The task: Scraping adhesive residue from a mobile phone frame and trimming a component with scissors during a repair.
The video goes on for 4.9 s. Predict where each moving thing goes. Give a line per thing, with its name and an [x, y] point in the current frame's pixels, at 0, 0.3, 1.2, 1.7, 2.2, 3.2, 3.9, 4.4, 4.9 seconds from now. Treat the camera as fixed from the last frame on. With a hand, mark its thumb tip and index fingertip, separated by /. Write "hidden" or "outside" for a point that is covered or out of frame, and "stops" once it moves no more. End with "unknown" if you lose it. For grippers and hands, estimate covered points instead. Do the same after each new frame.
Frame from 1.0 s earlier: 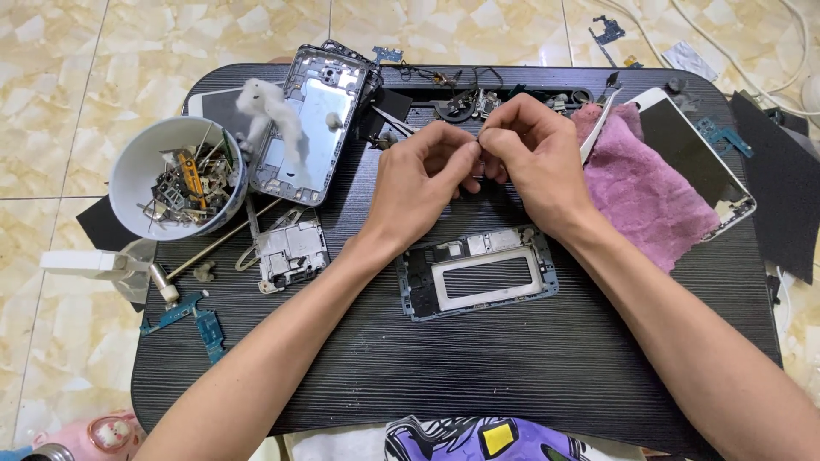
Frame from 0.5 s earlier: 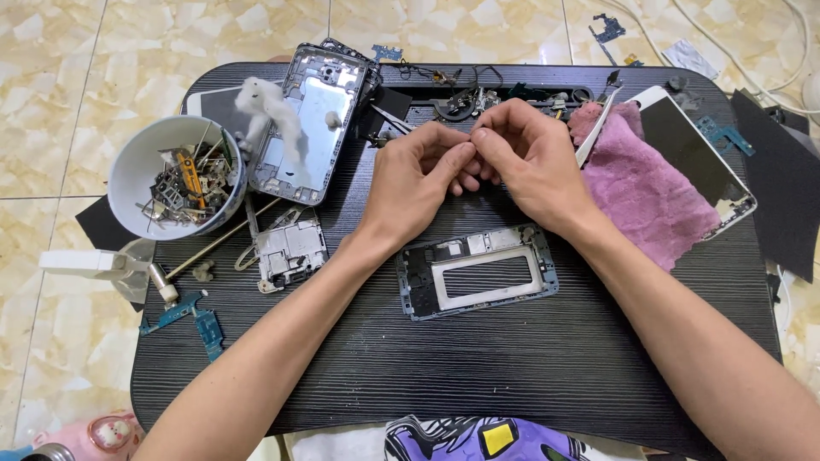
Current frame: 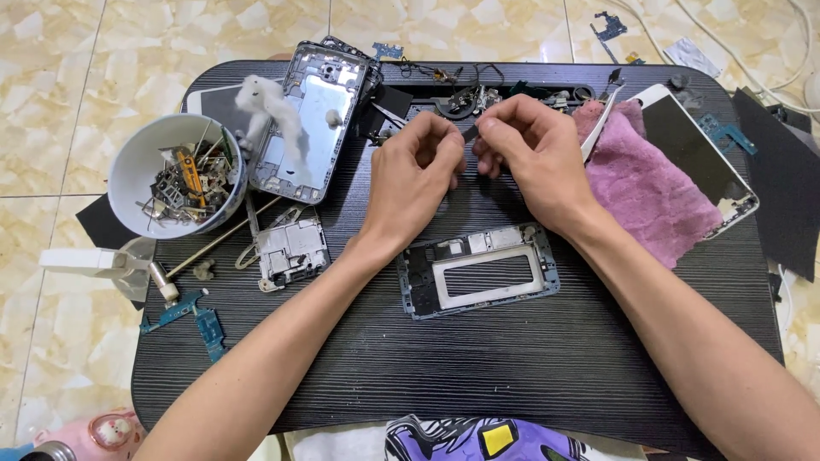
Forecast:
small white-handled scissors: [396, 120] [396, 120] [396, 120] [396, 120] [396, 120] [425, 124] [464, 127] [467, 144] [466, 148]
small black sheet piece: [469, 132] [469, 138] [468, 121] [459, 125] [429, 116] hidden [438, 107] stops
left hand: [454, 138]/[465, 143] [456, 140]/[466, 148] [445, 115]/[464, 135] [453, 123]/[460, 117] [427, 126]/[426, 108] [411, 123]/[408, 116] [443, 119]/[428, 107] [430, 112]/[432, 93] [432, 112]/[432, 92]
right hand: [484, 122]/[476, 125] [478, 127]/[477, 143] [480, 129]/[484, 115] [471, 139]/[468, 124] [468, 138]/[458, 127] [446, 144]/[459, 140] [466, 159]/[457, 112] [473, 167]/[458, 136] [475, 171]/[461, 135]

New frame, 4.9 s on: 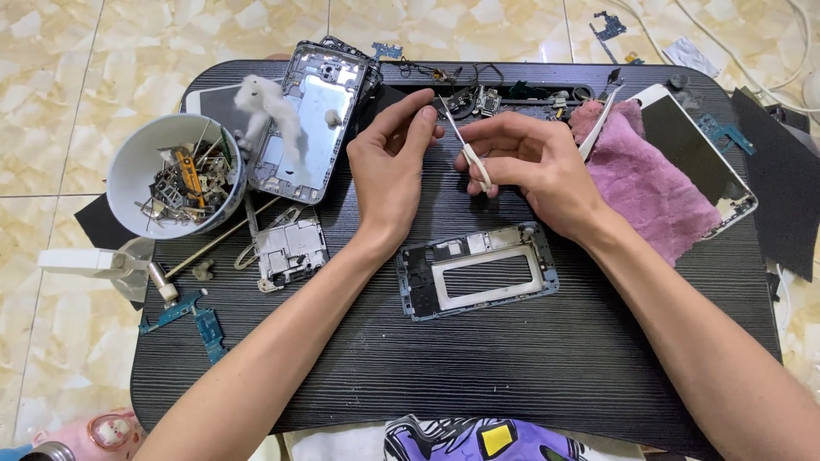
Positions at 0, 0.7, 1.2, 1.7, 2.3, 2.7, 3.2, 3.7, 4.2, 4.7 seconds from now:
left hand: [432, 110]/[431, 91] [432, 110]/[429, 90] [441, 111]/[437, 103] [424, 117]/[402, 95] [425, 110]/[422, 99] [423, 110]/[422, 97] [423, 110]/[420, 97] [420, 109]/[398, 97] [421, 118]/[422, 90] [420, 121]/[428, 104]
right hand: [474, 169]/[460, 133] [470, 171]/[463, 130] [473, 163]/[460, 127] [474, 163]/[458, 132] [479, 162]/[458, 132] [478, 163]/[460, 133] [471, 170]/[459, 134] [475, 175]/[459, 151] stops

